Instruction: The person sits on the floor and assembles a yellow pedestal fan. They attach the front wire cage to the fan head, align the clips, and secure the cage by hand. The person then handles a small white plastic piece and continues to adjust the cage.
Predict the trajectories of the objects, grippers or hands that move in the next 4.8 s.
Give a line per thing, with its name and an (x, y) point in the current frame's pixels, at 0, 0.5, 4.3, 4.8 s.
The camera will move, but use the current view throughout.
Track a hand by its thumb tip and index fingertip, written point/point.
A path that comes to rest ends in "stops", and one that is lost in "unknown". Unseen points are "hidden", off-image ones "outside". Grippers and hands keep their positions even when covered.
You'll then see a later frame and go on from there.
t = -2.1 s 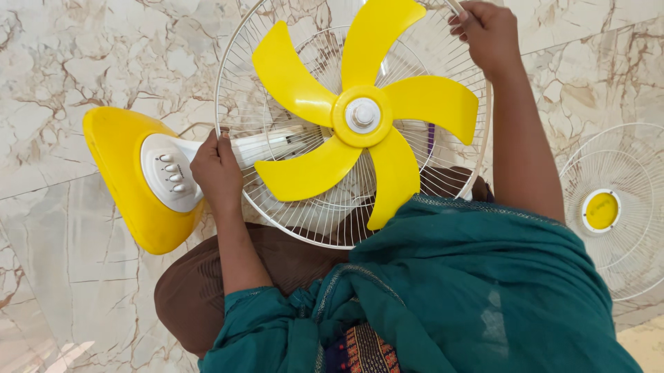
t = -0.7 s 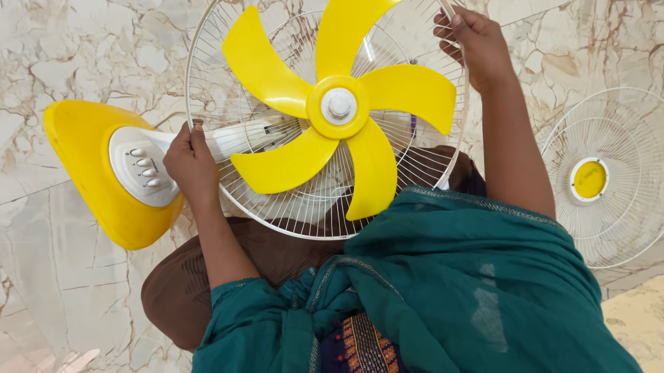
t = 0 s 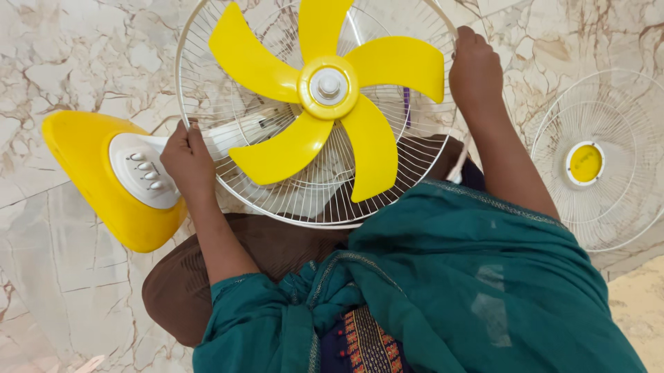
white plastic cage ring with clasp: (455, 174) (440, 160) (338, 230) (338, 230)
right hand: (459, 49)/(460, 37) (451, 10)/(444, 3) unknown

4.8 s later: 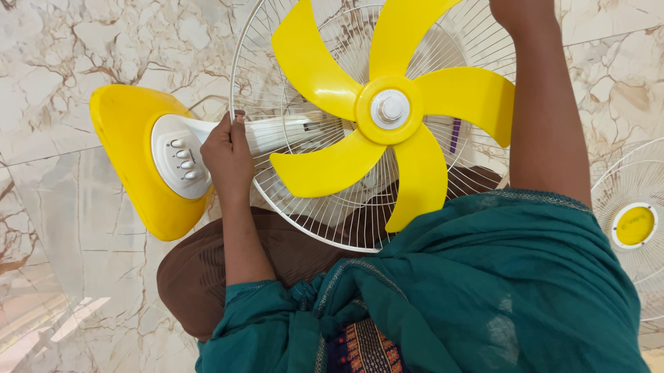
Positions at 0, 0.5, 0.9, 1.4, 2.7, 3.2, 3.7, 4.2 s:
white plastic cage ring with clasp: (363, 250) (486, 204) (489, 209) (492, 210) (493, 219) (492, 220) (496, 218) (497, 215)

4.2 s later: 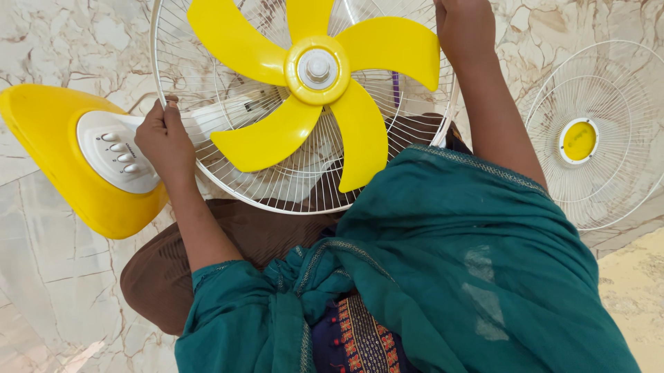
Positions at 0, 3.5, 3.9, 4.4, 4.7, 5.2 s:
white plastic cage ring with clasp: (439, 140) (445, 114) (437, 137) (439, 140) (441, 142) (442, 146)
right hand: (441, 0)/outside outside outside outside outside (447, 3)/(437, 4)

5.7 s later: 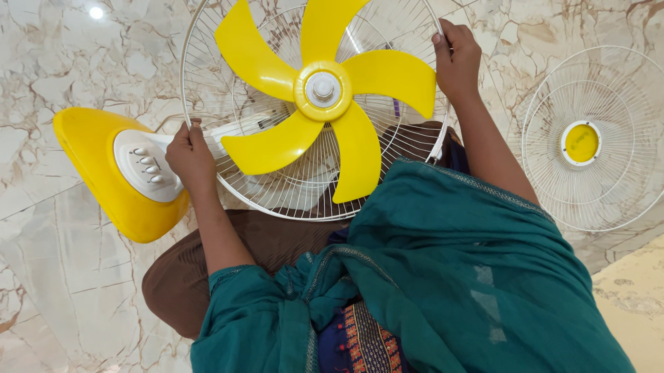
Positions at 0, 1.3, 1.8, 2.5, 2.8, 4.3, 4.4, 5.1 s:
yellow and white fan: (282, 110) (283, 112) (285, 106) (283, 79) (283, 79) (286, 92) stops
white plastic cage ring with clasp: (436, 152) (434, 154) (431, 151) (430, 96) (428, 103) (422, 105) (424, 109) (428, 145)
left hand: (194, 127)/(196, 119) (193, 127)/(196, 124) (193, 122)/(196, 123) (193, 101)/(197, 100) (192, 104)/(189, 101) (326, 158)/(299, 155) (327, 159)/(299, 156) (382, 181)/(358, 163)
right hand: (438, 37)/(437, 22) (441, 69)/(450, 35) (440, 77)/(454, 44) (432, 19)/(429, 14) (428, 26)/outside (432, 18)/outside (439, 21)/outside (443, 106)/(442, 91)

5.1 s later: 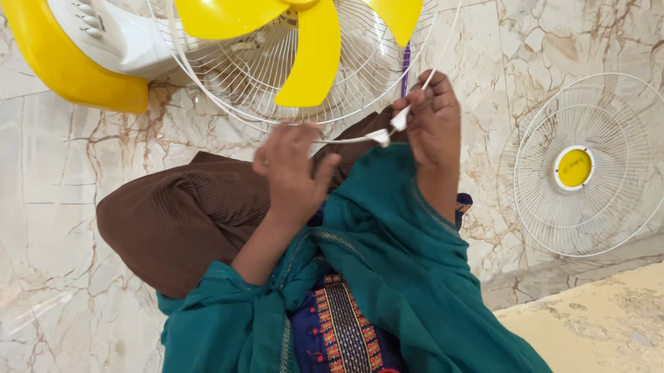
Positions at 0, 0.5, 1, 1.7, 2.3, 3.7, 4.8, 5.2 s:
white plastic cage ring with clasp: (390, 128) (337, 135) (336, 134) (338, 136) (339, 139) (343, 143) (339, 131) (338, 130)
left hand: (332, 154)/(309, 126) (327, 150)/(323, 127) (325, 155)/(326, 129) (329, 156)/(331, 128) (324, 159)/(333, 131) (333, 164)/(328, 139) (312, 148)/(323, 128) (313, 146)/(324, 127)
right hand: (417, 91)/(422, 77) (362, 111)/(370, 103) (360, 111)/(369, 102) (353, 136)/(355, 121) (350, 142)/(359, 129) (366, 136)/(374, 128) (339, 149)/(358, 114) (340, 147)/(357, 112)

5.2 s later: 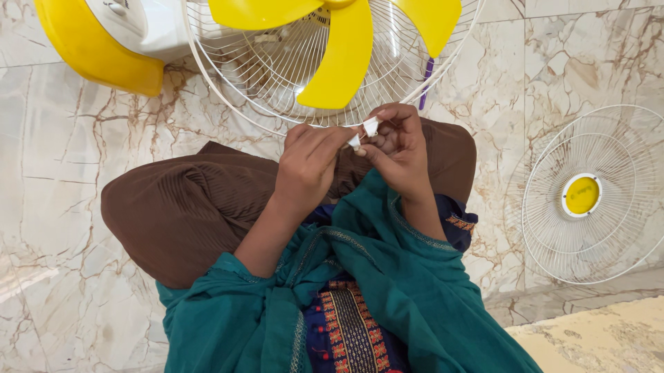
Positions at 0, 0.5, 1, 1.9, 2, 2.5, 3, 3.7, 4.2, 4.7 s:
white plastic cage ring with clasp: (363, 133) (365, 134) (366, 138) (374, 129) (375, 129) (378, 128) (381, 127) (384, 124) stops
left hand: (337, 146)/(351, 129) (355, 156)/(353, 133) (349, 150)/(339, 131) (296, 122)/(275, 113) (296, 122)/(274, 113) (300, 126)/(271, 111) (299, 127)/(270, 110) (302, 131)/(268, 113) stops
right hand: (361, 149)/(383, 116) (382, 130)/(395, 122) (382, 121)/(417, 104) (390, 111)/(415, 93) (390, 111)/(415, 94) (392, 113)/(427, 90) (398, 113)/(426, 87) (403, 108)/(428, 86) (397, 106)/(428, 82) (406, 110)/(423, 85)

